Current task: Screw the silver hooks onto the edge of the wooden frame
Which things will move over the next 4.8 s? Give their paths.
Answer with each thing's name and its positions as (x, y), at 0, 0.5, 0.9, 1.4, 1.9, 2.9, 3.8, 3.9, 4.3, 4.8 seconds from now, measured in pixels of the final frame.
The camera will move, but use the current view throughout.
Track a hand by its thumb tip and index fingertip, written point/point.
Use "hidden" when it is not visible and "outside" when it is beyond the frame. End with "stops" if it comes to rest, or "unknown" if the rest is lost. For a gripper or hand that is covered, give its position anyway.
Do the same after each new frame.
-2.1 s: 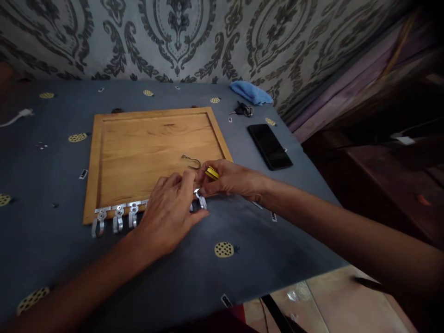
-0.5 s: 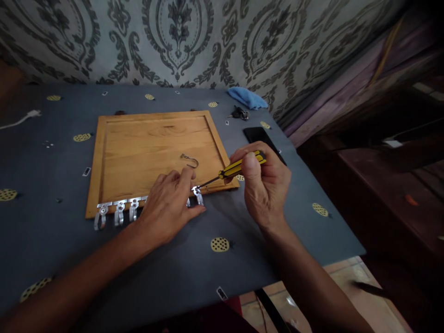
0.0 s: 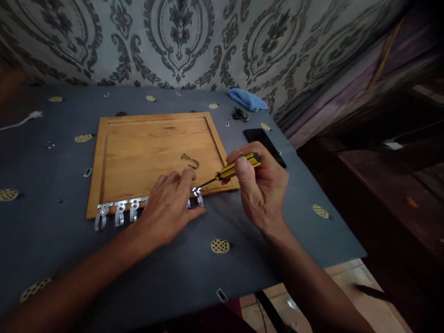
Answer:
yellow and black screwdriver: (228, 173) (218, 167) (212, 164) (212, 165) (215, 166) (219, 168) stops
right hand: (235, 153)/(231, 167) (211, 153)/(215, 165) (208, 162)/(205, 154) (208, 166)/(206, 157) (208, 169)/(210, 158) (210, 168)/(219, 165) (212, 167)/(218, 163) (211, 167)/(224, 165) (210, 169)/(216, 164) (210, 170)/(214, 164)

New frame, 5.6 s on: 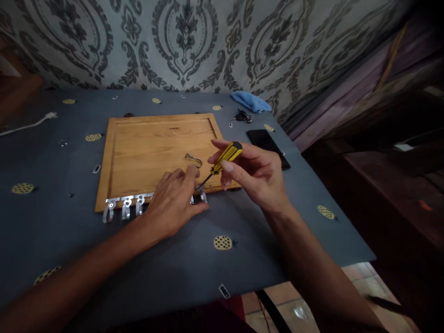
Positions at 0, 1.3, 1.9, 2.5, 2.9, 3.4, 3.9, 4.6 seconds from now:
yellow and black screwdriver: (219, 164) (222, 164) (231, 160) (223, 161) (225, 162) (228, 160) stops
left hand: (204, 204)/(198, 182) (204, 203)/(199, 180) (204, 204)/(199, 178) (204, 203)/(198, 182) (195, 206)/(192, 171) (193, 206)/(192, 175) (193, 204)/(191, 172) (194, 207)/(191, 168)
right hand: (218, 163)/(213, 151) (211, 168)/(219, 159) (224, 155)/(235, 160) (211, 162)/(223, 167) (213, 162)/(224, 169) (215, 160)/(227, 168) stops

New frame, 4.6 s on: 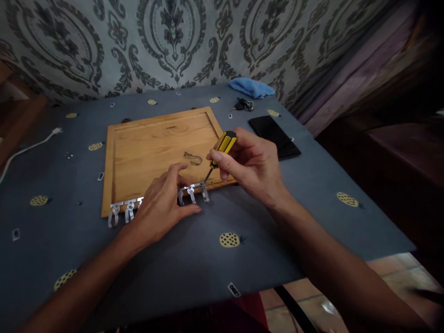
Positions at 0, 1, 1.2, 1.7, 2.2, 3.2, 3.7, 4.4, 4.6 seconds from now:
yellow and black screwdriver: (219, 154) (219, 154) (219, 154) (220, 154) (221, 155) (220, 154) (224, 153) (206, 164) (208, 163)
left hand: (196, 206)/(189, 167) (194, 203)/(186, 168) (196, 205)/(187, 168) (196, 203)/(184, 171) (197, 207)/(194, 173) (197, 207)/(197, 170) (197, 207)/(196, 171) (198, 207)/(197, 170) (194, 212)/(192, 171)
right hand: (205, 156)/(222, 161) (205, 157)/(219, 159) (205, 156)/(220, 160) (205, 158)/(220, 160) (207, 158)/(221, 160) (206, 158)/(219, 160) (211, 148)/(225, 154) (193, 167)/(208, 169) (195, 164)/(209, 169)

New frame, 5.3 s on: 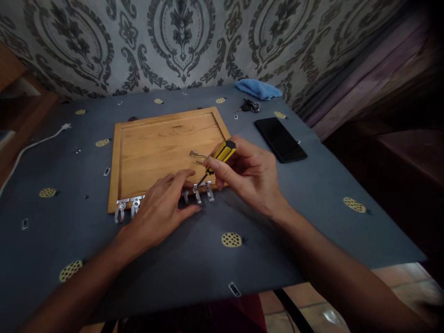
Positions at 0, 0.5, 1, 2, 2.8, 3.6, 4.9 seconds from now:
right hand: (203, 162)/(216, 169) (202, 162)/(217, 169) (202, 163)/(219, 169) (199, 167)/(214, 171) (205, 161)/(215, 168) (198, 171)/(205, 162) (197, 169)/(198, 161)

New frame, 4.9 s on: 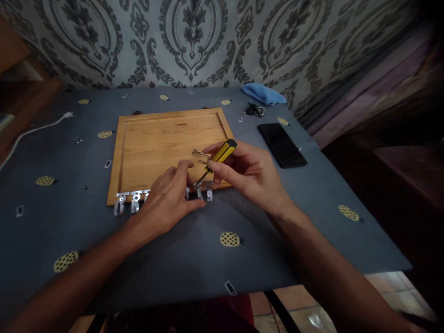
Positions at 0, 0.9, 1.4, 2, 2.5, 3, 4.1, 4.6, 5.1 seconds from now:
yellow and black screwdriver: (215, 161) (212, 162) (228, 178) (226, 181) (226, 180) (224, 181) (224, 182) (261, 159) (241, 164)
left hand: (201, 202)/(195, 168) (201, 201)/(195, 172) (202, 203)/(199, 177) (210, 201)/(204, 183) (210, 199)/(205, 186) stops
right hand: (205, 166)/(205, 158) (196, 165)/(212, 170) (213, 167)/(224, 179) (213, 172)/(219, 182) (214, 173)/(225, 184) (212, 177)/(224, 187) (213, 180)/(223, 189) (259, 144)/(246, 153) (244, 155)/(234, 157)

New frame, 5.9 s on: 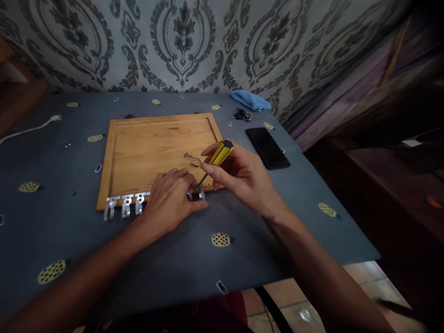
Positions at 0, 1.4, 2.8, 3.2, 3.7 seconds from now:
yellow and black screwdriver: (214, 162) (210, 161) (208, 164) (212, 164) (224, 161)
right hand: (200, 167)/(203, 161) (195, 168)/(209, 165) (191, 166)/(213, 171) (195, 171)/(205, 168) (209, 161)/(217, 163)

